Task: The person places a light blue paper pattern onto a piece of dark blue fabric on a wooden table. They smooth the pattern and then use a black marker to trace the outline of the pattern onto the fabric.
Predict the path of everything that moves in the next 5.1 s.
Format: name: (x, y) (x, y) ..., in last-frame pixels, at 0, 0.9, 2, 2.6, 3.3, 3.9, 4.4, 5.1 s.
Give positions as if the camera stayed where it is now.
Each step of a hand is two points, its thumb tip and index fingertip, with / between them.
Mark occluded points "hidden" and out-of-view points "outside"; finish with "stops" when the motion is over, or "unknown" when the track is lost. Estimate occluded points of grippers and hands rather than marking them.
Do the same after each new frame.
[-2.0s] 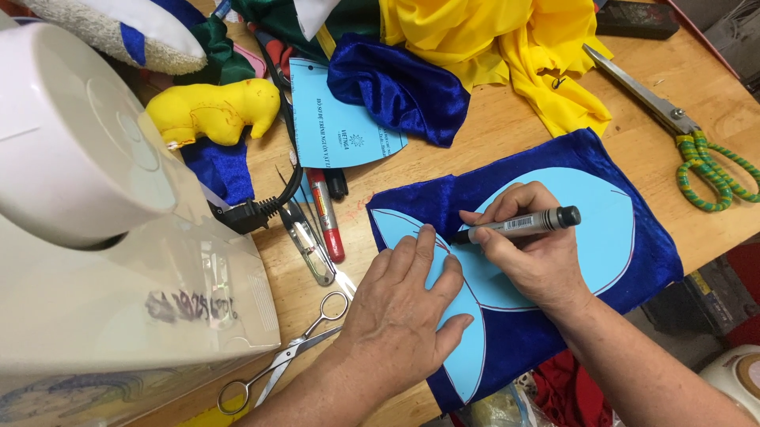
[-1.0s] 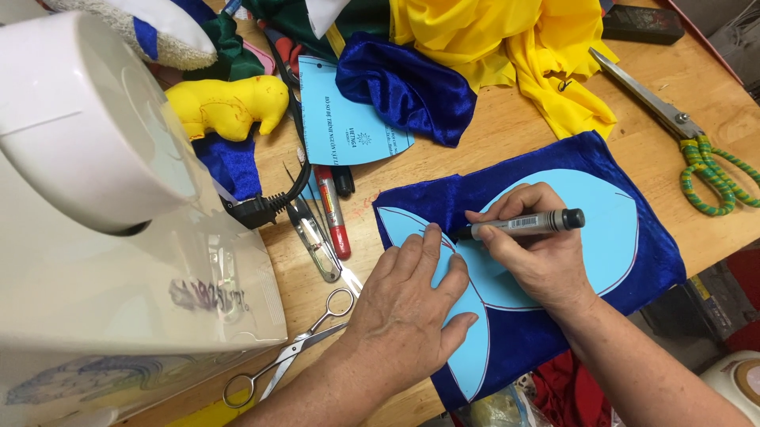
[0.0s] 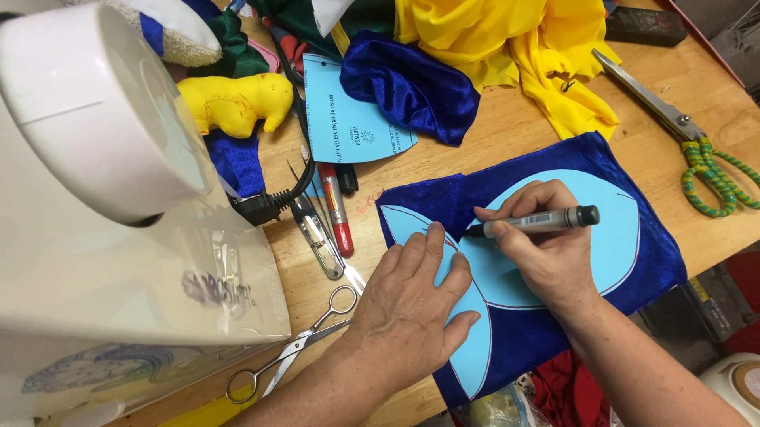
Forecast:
black marker with grey barrel: (533, 223) (520, 223) (528, 219) (584, 230) (572, 333) (577, 336) (580, 340) (575, 332)
left hand: (476, 316)/(459, 257) (476, 317)/(458, 256) (476, 318)/(458, 255) (472, 324)/(476, 295) (475, 327)/(481, 297) stops
right hand: (492, 221)/(517, 218) (482, 226)/(507, 217) (490, 218)/(517, 213) (539, 219)/(567, 219) (529, 320)/(559, 320) (530, 321)/(564, 325) (531, 326)/(562, 330) (532, 320)/(563, 319)

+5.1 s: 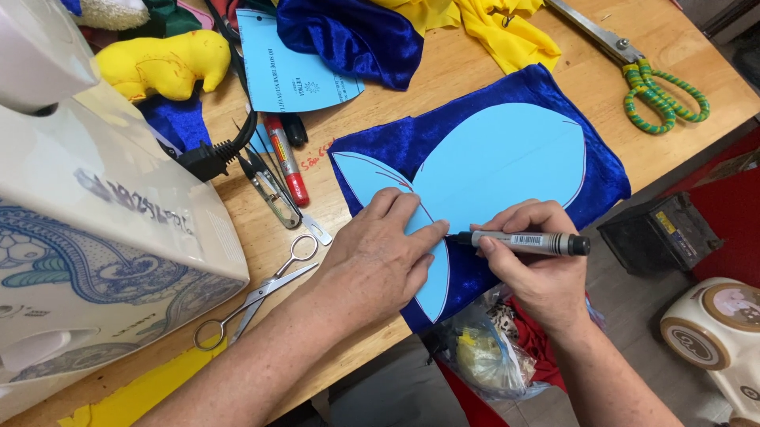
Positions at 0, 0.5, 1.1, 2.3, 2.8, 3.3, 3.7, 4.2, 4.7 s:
black marker with grey barrel: (520, 242) (525, 240) (527, 236) (532, 240) (525, 249) (578, 250) (605, 257) (578, 227) (481, 166)
left hand: (430, 255)/(441, 228) (428, 255)/(440, 229) (429, 256)/(440, 228) (429, 256)/(434, 224) (426, 255)/(429, 224) (431, 257)/(423, 226) (429, 259)/(420, 230) (414, 256)/(422, 229) (385, 254)/(416, 234)
right hand: (481, 237)/(510, 232) (481, 235)/(512, 231) (484, 233)/(512, 228) (489, 235)/(517, 233) (479, 246)/(507, 242) (541, 243)/(565, 235) (576, 256)/(594, 221) (546, 229)/(553, 208) (450, 212)/(462, 154)

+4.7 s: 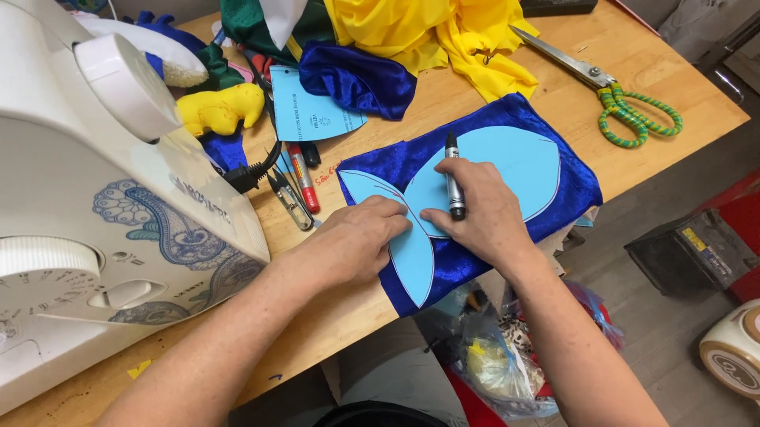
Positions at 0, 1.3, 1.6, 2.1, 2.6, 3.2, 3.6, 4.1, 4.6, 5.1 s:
black marker with grey barrel: (454, 177) (453, 173) (453, 173) (453, 173) (453, 173) (461, 173) (553, 144) (558, 146) (583, 100) (591, 81)
left hand: (375, 247)/(403, 233) (394, 254)/(394, 233) (380, 238)/(391, 216) (379, 244)/(376, 243) (423, 284)/(411, 240) (442, 243)/(423, 233) (446, 226)/(427, 220) (504, 155)/(527, 135) (520, 164)/(533, 152) (521, 170)/(534, 155)
right hand: (431, 215)/(437, 167) (427, 215)/(436, 168) (427, 215)/(436, 167) (426, 215)/(434, 168) (427, 214)/(435, 168) (434, 214)/(444, 166) (519, 173)/(541, 132) (520, 175)/(547, 132) (551, 124)/(577, 84) (563, 108)/(582, 64)

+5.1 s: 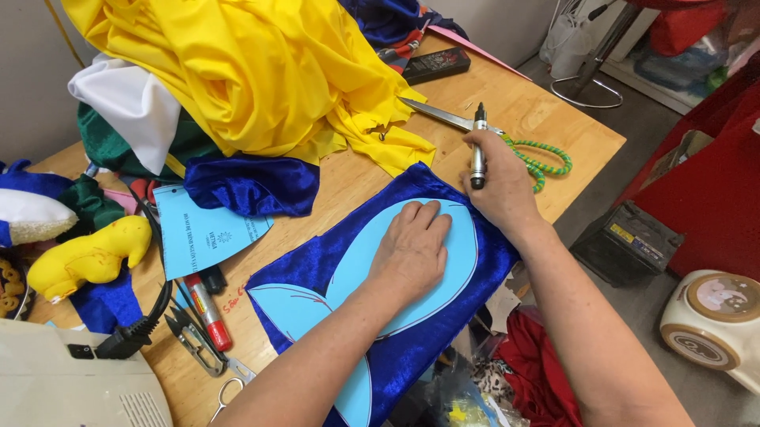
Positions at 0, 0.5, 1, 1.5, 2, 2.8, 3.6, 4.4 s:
black marker with grey barrel: (479, 147) (491, 175) (482, 177) (502, 181) (513, 184) (529, 187) (516, 177) (521, 183)
left hand: (440, 242)/(449, 223) (439, 238)/(450, 221) (439, 238)/(453, 219) (439, 239)/(454, 215) (439, 240)/(455, 215) (442, 240)/(468, 232) (482, 263)/(483, 237) (484, 265)/(483, 239)
right hand: (462, 173)/(465, 134) (464, 181)/(477, 169) (454, 186)/(468, 172) (476, 190)/(487, 178) (486, 192)/(497, 181) (492, 203)/(505, 188) (486, 196)/(496, 182) (488, 201)/(498, 188)

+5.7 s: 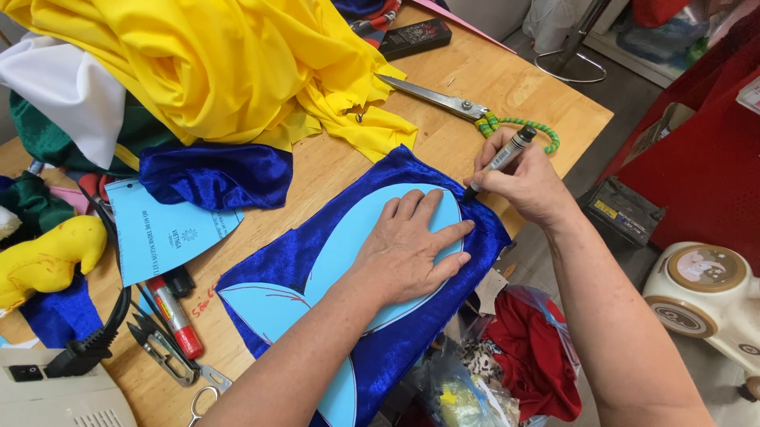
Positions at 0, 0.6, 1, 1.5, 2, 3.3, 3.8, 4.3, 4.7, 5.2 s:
black marker with grey barrel: (502, 159) (536, 171) (537, 227) (535, 222) (521, 212) (545, 224) (550, 244) stops
left hand: (468, 255)/(468, 226) (461, 250)/(463, 218) (449, 243)/(435, 228) (464, 273)/(437, 233) (432, 240)/(448, 213) (433, 242)/(449, 208) (467, 264)/(435, 221) (473, 257)/(436, 222) (419, 216)/(416, 229) (362, 201)/(364, 212)
right hand: (474, 177)/(482, 162) (511, 168)/(517, 146) (496, 231)/(523, 208) (496, 236)/(524, 205) (488, 210)/(505, 198) (505, 215)/(521, 205) (521, 239)/(543, 215) (505, 240)/(554, 210) stops

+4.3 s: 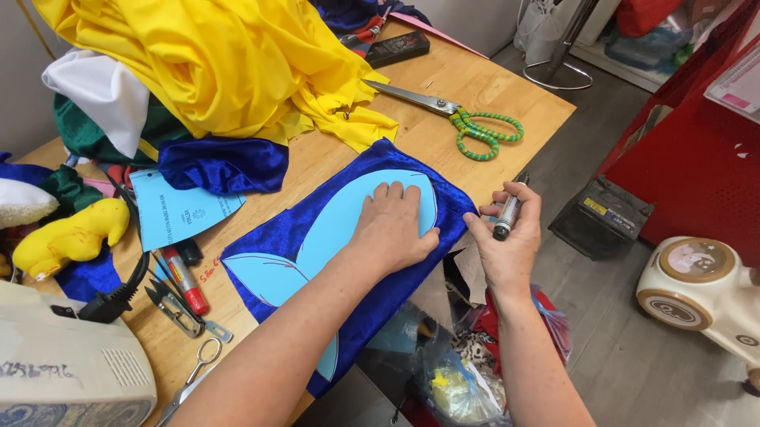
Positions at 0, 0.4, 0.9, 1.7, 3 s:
left hand: (442, 229)/(412, 203) (393, 194)/(392, 208) (344, 184)/(347, 194) (344, 186)/(347, 199) (380, 199)/(380, 212)
right hand: (469, 215)/(510, 185) (473, 216)/(509, 185) (473, 217)/(506, 187) (469, 213)/(494, 185) (458, 213)/(494, 186)

